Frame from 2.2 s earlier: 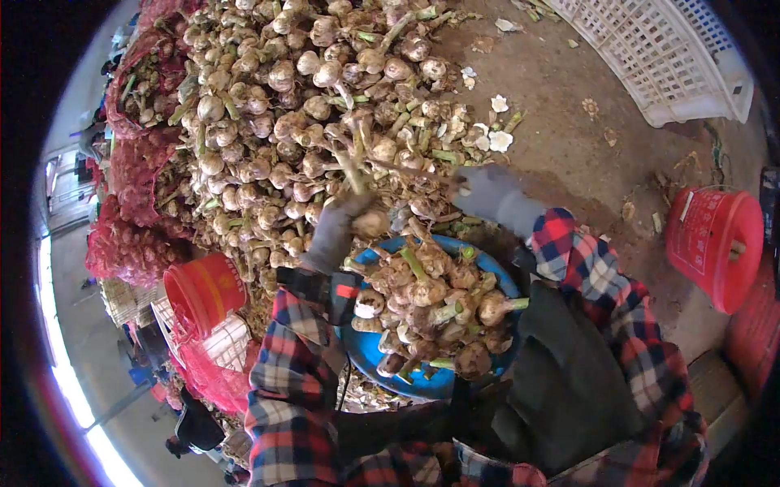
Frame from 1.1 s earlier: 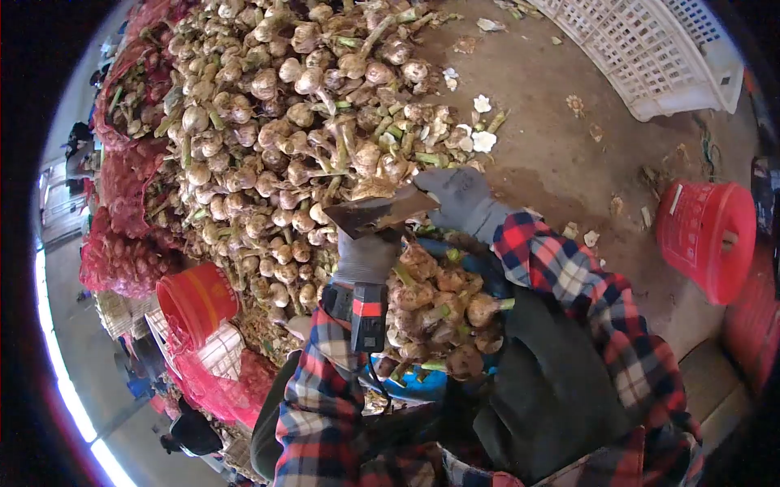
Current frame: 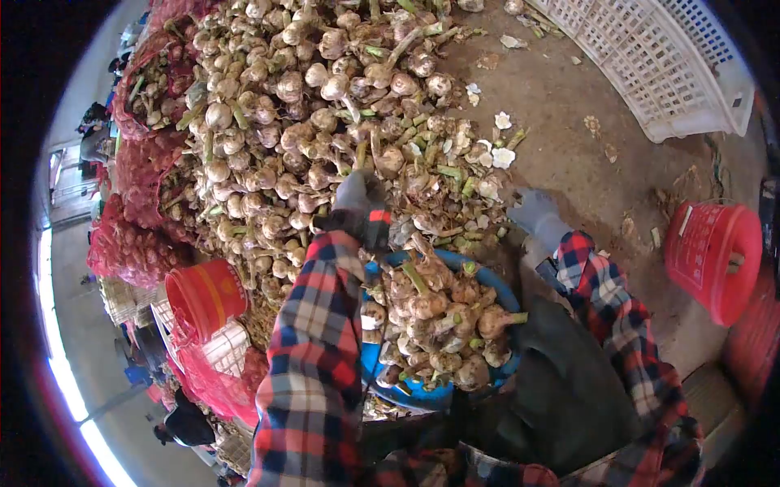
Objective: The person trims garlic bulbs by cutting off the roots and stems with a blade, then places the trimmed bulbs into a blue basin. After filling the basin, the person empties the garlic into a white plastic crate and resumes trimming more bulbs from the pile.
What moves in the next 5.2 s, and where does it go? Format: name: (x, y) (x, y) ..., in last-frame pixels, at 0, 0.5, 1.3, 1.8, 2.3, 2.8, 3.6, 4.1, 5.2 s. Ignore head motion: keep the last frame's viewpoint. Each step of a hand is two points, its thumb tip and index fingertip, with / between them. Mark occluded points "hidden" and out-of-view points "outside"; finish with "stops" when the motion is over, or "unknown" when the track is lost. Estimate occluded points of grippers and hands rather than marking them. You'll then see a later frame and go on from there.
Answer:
wide-bladed knife: (500, 189) (488, 186) (437, 186) (407, 202) (413, 199) (479, 140) (490, 184) (437, 170) hidden
garlic bulb: hidden (346, 170) (404, 185) (398, 192) (401, 201) (459, 179) (416, 335) (416, 335) hidden
garlic bulb: hidden hidden (392, 155) (392, 155) (392, 155) (392, 155) (392, 155) (422, 176) (397, 220)
left hand: (378, 186)/(371, 176) (340, 152)/(348, 158) (421, 205)/(405, 178) (415, 215)/(406, 196) (422, 214)/(418, 198) (438, 209)/(427, 158) (386, 186)/(379, 188) (414, 199)/(413, 180) (419, 227)/(415, 202)
right hand: (511, 210)/(516, 192) (505, 209)/(511, 193) (457, 210)/(461, 190) (443, 218)/(442, 194) (450, 214)/(443, 191) (474, 164)/(466, 170) (510, 210)/(517, 200) (462, 209)/(475, 196) (478, 211)/(479, 188)

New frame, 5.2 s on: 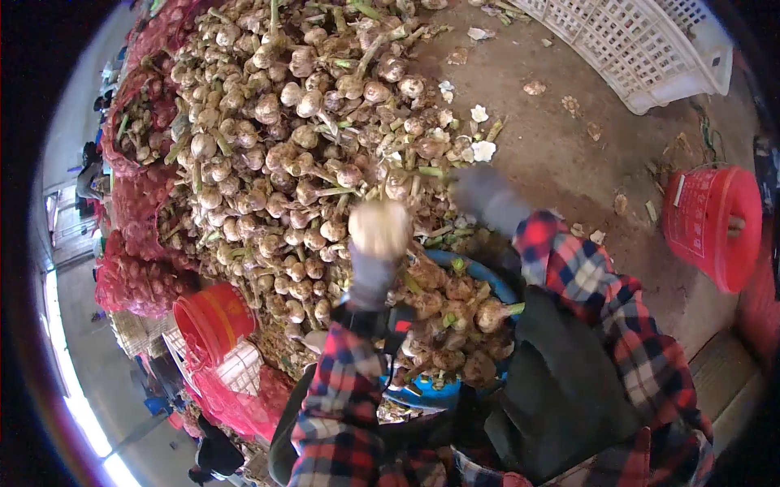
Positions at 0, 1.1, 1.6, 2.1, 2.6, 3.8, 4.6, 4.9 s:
wide-bladed knife: hidden (471, 173) (457, 177) (471, 186) (386, 234) (415, 209) (464, 168) (424, 203)
garlic bulb: (379, 226) (407, 352) hidden hidden hidden hidden hidden hidden
garlic bulb: hidden (345, 177) (359, 194) (362, 220) (383, 213) (389, 200) (391, 220) (396, 221)
left hand: (401, 231)/(395, 207) (366, 225)/(365, 220) (361, 197)/(366, 181) (360, 211)/(366, 209) (397, 225)/(395, 215) (391, 218)/(382, 182) (407, 238)/(386, 196) (413, 247)/(402, 203)
right hand: (461, 207)/(460, 184) (498, 206)/(504, 186) (478, 202)/(483, 183) (493, 209)/(494, 193) (434, 231)/(422, 210) (454, 218)/(453, 198) (492, 196)/(487, 176) (468, 214)/(465, 201)

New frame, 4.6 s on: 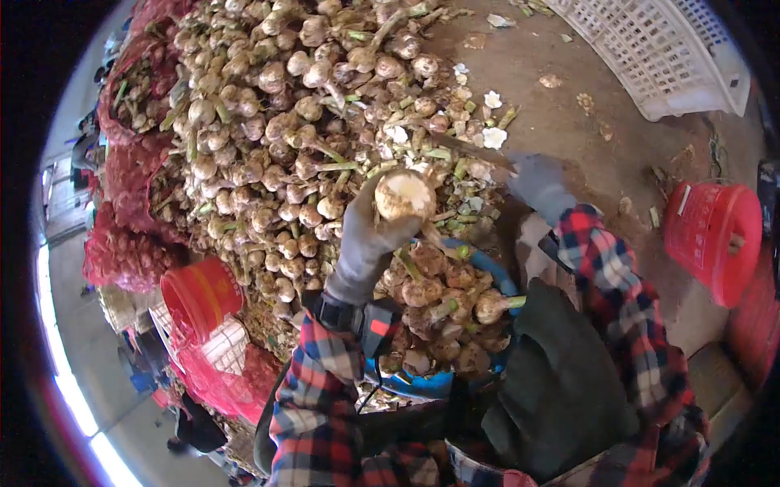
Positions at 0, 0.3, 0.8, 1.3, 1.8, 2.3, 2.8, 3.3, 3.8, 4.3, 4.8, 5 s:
wide-bladed knife: (475, 152) (432, 184) (450, 179) (406, 171) (399, 209) (372, 226) (472, 154) (449, 184) (381, 192) (385, 229) (390, 204) (478, 156)
garlic bulb: hidden hidden hidden (352, 202) (358, 198) (371, 201) (336, 257) hidden hidden hidden hidden hidden
garlic bulb: hidden hidden hidden hidden hidden hidden hidden hidden (388, 237) (370, 194) (375, 189) (330, 232)
left hand: (417, 219)/(396, 173) (423, 229)/(413, 181) (327, 179)/(321, 158) (364, 194)/(365, 189) (377, 210)/(369, 189) (395, 222)/(382, 198) (378, 240)/(375, 226) (340, 208)/(324, 196) (373, 214)/(378, 207) (364, 207)/(374, 188) (395, 219)/(382, 196) (335, 231)/(342, 207)
right hand: (502, 184)/(497, 163) (477, 200)/(475, 187) (487, 203)/(492, 193) (444, 197)/(450, 178) (447, 213)/(437, 190) (424, 223)/(415, 201) (482, 179)/(490, 169) (476, 201)/(482, 181) (425, 204)/(426, 187) (432, 222)/(425, 200) (428, 203)/(427, 180) (487, 174)/(496, 165)

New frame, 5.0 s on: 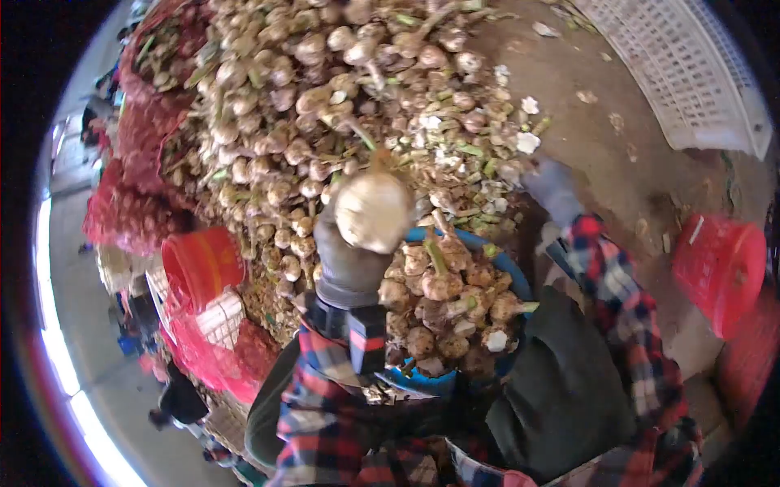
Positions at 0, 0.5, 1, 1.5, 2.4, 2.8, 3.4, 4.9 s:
wide-bladed knife: (512, 158) (499, 163) (446, 166) (434, 186) (422, 185) (509, 119) (506, 150) (513, 135)
garlic bulb: hidden (325, 107) (423, 174) (415, 188) (397, 191) (485, 181) (431, 269) (457, 350)
left hand: (380, 209)/(388, 186) (339, 119)/(350, 123) (436, 200)/(429, 173) (444, 210)/(435, 189) (412, 203)/(397, 174) (454, 202)/(452, 149) (449, 256)/(455, 233) (469, 193)/(457, 163)
right hand: (519, 177)/(527, 170) (514, 188)/(520, 178) (467, 193)/(472, 173) (469, 198)/(467, 174) (468, 196)/(465, 177) (501, 155)/(482, 153) (527, 178)/(532, 168) (511, 173)/(515, 170)

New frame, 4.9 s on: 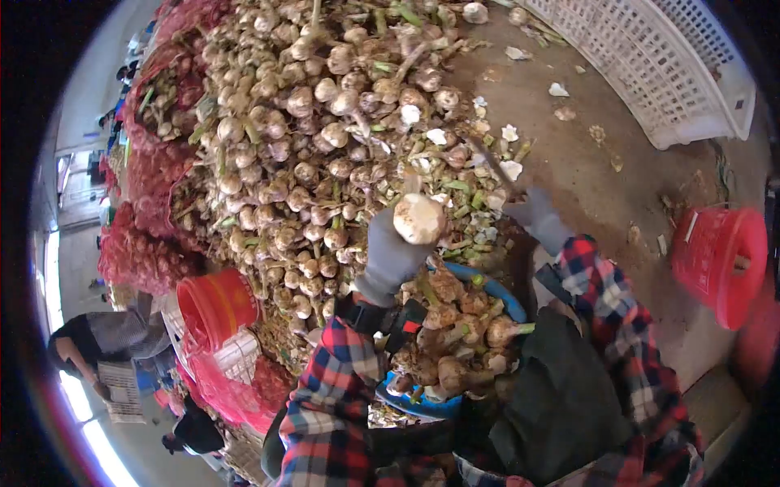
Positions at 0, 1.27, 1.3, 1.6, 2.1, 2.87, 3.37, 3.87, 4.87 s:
wide-bladed knife: (495, 166) (503, 194) (500, 197) (440, 196) (430, 225) (511, 178) (500, 197) (483, 199) (494, 180)
garlic bulb: (418, 219) (469, 301) stops
garlic bulb: hidden hidden hidden (410, 211) (407, 202) (414, 321) (405, 351) (405, 351) hidden
garlic bulb: hidden hidden hidden (341, 142) (341, 142) (341, 142) (337, 148) (400, 239) (395, 230)
left hand: (446, 234)/(433, 207) (353, 126)/(353, 111) (355, 136)/(351, 122) (426, 215)/(420, 207) (393, 212)/(405, 203) (399, 283)/(420, 274) (354, 152)/(349, 142) (396, 219)/(402, 217) (419, 238)/(403, 214)
right hand: (496, 203)/(500, 199) (511, 225)/(519, 208) (512, 227)/(519, 210) (474, 213)/(475, 196) (470, 229)/(466, 211) (519, 203)/(525, 191) (511, 219)/(516, 204) (493, 215)/(496, 203) (515, 206)/(518, 197)

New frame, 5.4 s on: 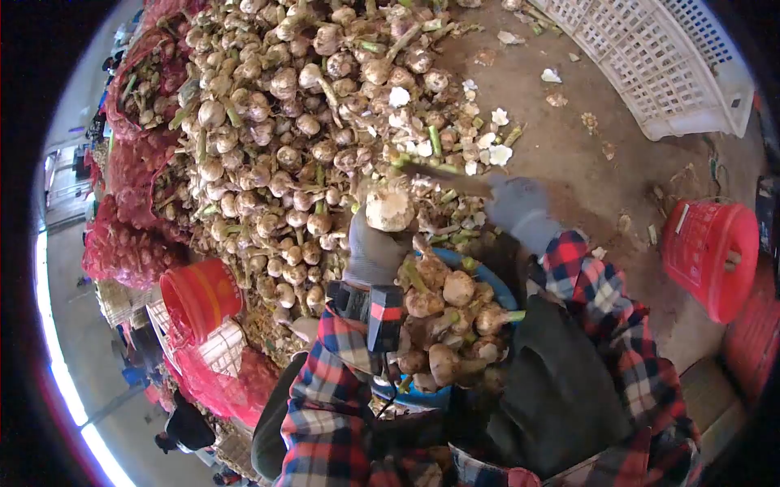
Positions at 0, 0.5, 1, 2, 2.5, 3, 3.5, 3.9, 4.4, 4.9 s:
wide-bladed knife: (451, 180) (509, 119) (660, 12) (507, 205) (462, 236) (486, 157) hidden hidden hidden (465, 97)
blue plastic basin: (430, 329) (430, 329) (430, 329) (430, 329) (424, 329) (423, 298) hidden hidden hidden (380, 282)
white plastic crate: (654, 61) (654, 61) (654, 9) (648, 96) stops
garlic bulb: (445, 363) (445, 363) (445, 363) (445, 363) (445, 363) (432, 317) hidden hidden hidden hidden
garlic bulb: (459, 289) (459, 289) (459, 289) (459, 289) (459, 289) (453, 191) hidden hidden hidden hidden
garlic bulb: (389, 207) (392, 270) (394, 323) (394, 323) (394, 323) (363, 243) hidden hidden hidden hidden
left hand: (419, 220)/(402, 202) (403, 248)/(400, 239) (328, 341)/(335, 328) (367, 382)/(376, 382) (370, 387)/(379, 385) (328, 365)/(358, 354) unknown
right hand: (487, 200)/(487, 185) (542, 148)/(550, 140) (684, 57)/(686, 51) (516, 254)/(525, 239) (511, 278)/(498, 277) (512, 218)/(530, 196) unknown

